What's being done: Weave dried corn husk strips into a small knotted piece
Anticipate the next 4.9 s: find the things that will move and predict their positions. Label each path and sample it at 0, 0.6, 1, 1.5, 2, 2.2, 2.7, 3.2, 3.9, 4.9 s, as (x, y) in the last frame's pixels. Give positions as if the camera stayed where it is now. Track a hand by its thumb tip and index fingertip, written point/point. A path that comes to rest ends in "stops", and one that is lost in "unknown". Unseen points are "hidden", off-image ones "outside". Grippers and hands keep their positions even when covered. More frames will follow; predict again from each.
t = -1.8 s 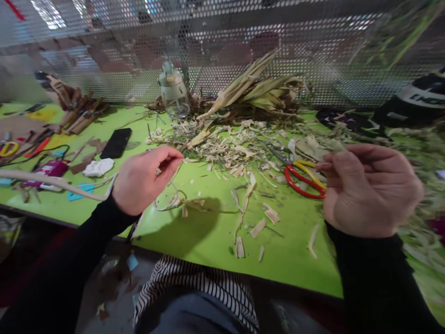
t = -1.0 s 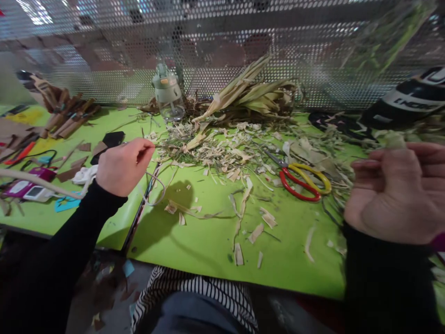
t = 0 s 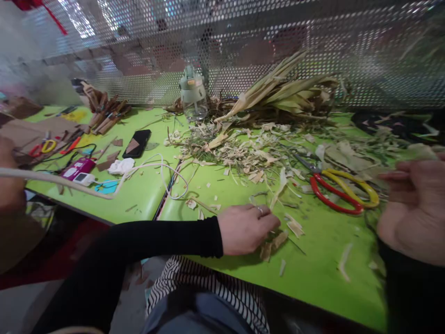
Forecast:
small knotted corn husk piece: (421, 152) (401, 154) (398, 156) (384, 161) (401, 160) (399, 159) (374, 161) (345, 164) (346, 159) (365, 148)
left hand: (265, 228)/(274, 223) (243, 185)/(247, 186) (240, 196)/(240, 197) (244, 169)/(243, 164) (238, 136)/(237, 138) (237, 139)/(238, 136) (236, 171)/(233, 170) (247, 173)/(245, 172) (178, 140)/(182, 140) (196, 124)/(197, 122)
right hand: (412, 152)/(441, 155) (396, 157)/(418, 157) (393, 161)/(419, 157) (380, 165)/(401, 159) (395, 163)/(420, 159) (390, 161)/(414, 156) (367, 165)/(387, 158) (345, 171)/(357, 163) (339, 159)/(353, 163) (365, 159)/(378, 159)

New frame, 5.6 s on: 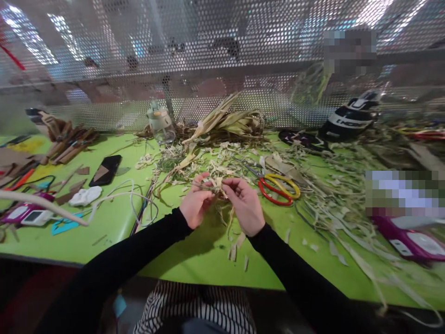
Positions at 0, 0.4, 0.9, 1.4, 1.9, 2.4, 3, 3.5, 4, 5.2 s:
small knotted corn husk piece: (218, 186) (230, 180) (228, 186) (219, 196) (219, 192) (221, 199) (220, 198) (219, 200) (220, 211) (230, 195)
stiff corn husk stem: (205, 187) (211, 184) (214, 197) (210, 199) (210, 193) (213, 196) (214, 192) (210, 196) (212, 204) (217, 182)
left hand: (212, 195)/(210, 174) (217, 185)/(210, 176) (226, 199)/(218, 191) (223, 204)/(218, 189) (222, 196)/(216, 193) (226, 206)/(220, 196) (227, 205)/(219, 196) (223, 202)/(215, 199) (225, 216)/(218, 208) (223, 201)/(222, 193)
right hand: (223, 185)/(225, 184) (234, 181)/(236, 180) (234, 187)/(234, 183) (226, 197)/(225, 195) (224, 200)/(221, 196) (223, 195)/(225, 199) (223, 195)/(226, 198) (223, 196)/(224, 200) (226, 212)/(223, 215) (234, 192)/(232, 193)

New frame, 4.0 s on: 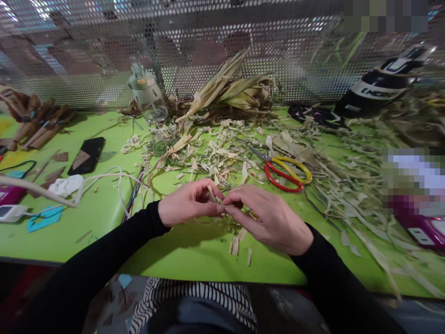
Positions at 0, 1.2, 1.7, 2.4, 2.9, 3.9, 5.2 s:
small knotted corn husk piece: (222, 204) (235, 185) (230, 172) (239, 185) (238, 184) (228, 183) (235, 191)
stiff corn husk stem: (213, 195) (219, 169) (230, 150) hidden hidden hidden hidden
left hand: (229, 211)/(220, 200) (226, 192)/(224, 182) (229, 182)/(223, 176) (230, 193)/(229, 206) (235, 193)/(229, 206) (222, 184)/(230, 197) (228, 199)/(225, 211)
right hand: (230, 205)/(226, 208) (241, 181)/(238, 183) (230, 180)/(231, 182) (242, 169)/(236, 179) (242, 174)/(237, 182) (230, 184)/(234, 189) (242, 187)/(234, 183)

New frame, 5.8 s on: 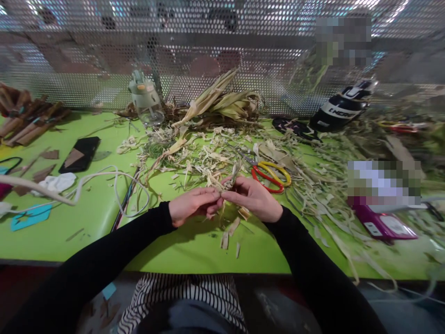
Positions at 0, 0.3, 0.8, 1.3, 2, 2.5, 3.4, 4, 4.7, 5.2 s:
small knotted corn husk piece: (226, 186) (216, 179) (165, 135) (157, 132) (149, 129) (154, 128) (163, 133) (103, 106) (109, 107) (114, 112)
left hand: (222, 193)/(219, 206) (208, 182)/(205, 193) (167, 144)/(169, 155) (159, 140)/(158, 149) (151, 135)/(153, 146) (155, 137)/(157, 147) (163, 147)/(163, 158) (111, 117)/(113, 129) (116, 125)/(120, 132) (121, 129)/(127, 136)
right hand: (221, 194)/(221, 194) (237, 185)/(229, 172) (262, 176)/(266, 178) (215, 188)/(220, 187) (185, 164)/(189, 154) (207, 160)/(208, 153) (231, 225)/(225, 222) (234, 192)/(234, 197) (194, 166)/(194, 168) (273, 202)/(271, 206)

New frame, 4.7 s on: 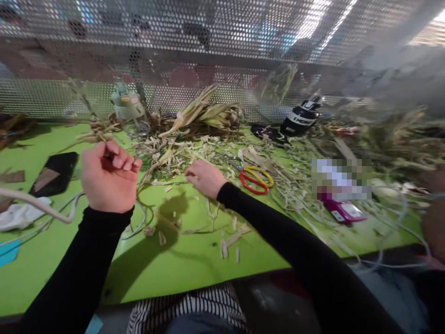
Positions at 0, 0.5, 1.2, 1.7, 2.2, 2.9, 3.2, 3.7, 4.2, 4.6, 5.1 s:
small knotted corn husk piece: (99, 128) (106, 133) (128, 137) (112, 130) (99, 125) (97, 124) (94, 121) (92, 120) (155, 139) (157, 126) (152, 127)
left hand: (106, 145)/(113, 153) (113, 148)/(122, 157) (132, 151)/(138, 161) (116, 140)/(125, 153) (105, 134)/(117, 148) (104, 135)/(115, 148) (100, 133)/(113, 146) (96, 131)/(110, 145) (153, 144)/(158, 152) (155, 132)/(161, 142) (157, 139)/(159, 150)
right hand: (186, 176)/(185, 178) (261, 204)/(259, 207) (273, 145)/(271, 147) (202, 164)/(200, 165) (168, 172)/(169, 173) (182, 162)/(181, 162) (194, 138)/(194, 144) (170, 165)/(171, 166) (176, 133)/(185, 141) (214, 132)/(224, 136) (232, 136)/(229, 144)

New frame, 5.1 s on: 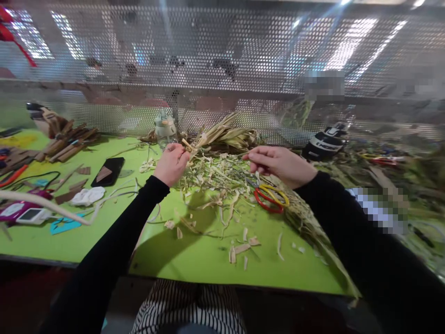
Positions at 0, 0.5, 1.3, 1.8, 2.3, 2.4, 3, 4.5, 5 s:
small knotted corn husk piece: (185, 145) (223, 168) (216, 176) (207, 190) (208, 195) (209, 196) (209, 195) (205, 199) (218, 197)
left hand: (187, 153)/(187, 161) (221, 173)/(224, 180) (213, 179)/(215, 186) (203, 185)/(206, 190) (205, 198)/(208, 205) (209, 198)/(210, 206) (209, 195)/(211, 200) (200, 197)/(199, 205) (210, 203)/(209, 214)
right hand: (246, 156)/(244, 162) (238, 169)/(229, 168) (227, 185)/(228, 175) (210, 196)/(208, 191) (214, 194)/(216, 198) (214, 194)/(217, 198) (213, 198)/(211, 198) (211, 199)/(211, 202) (220, 194)/(221, 196)

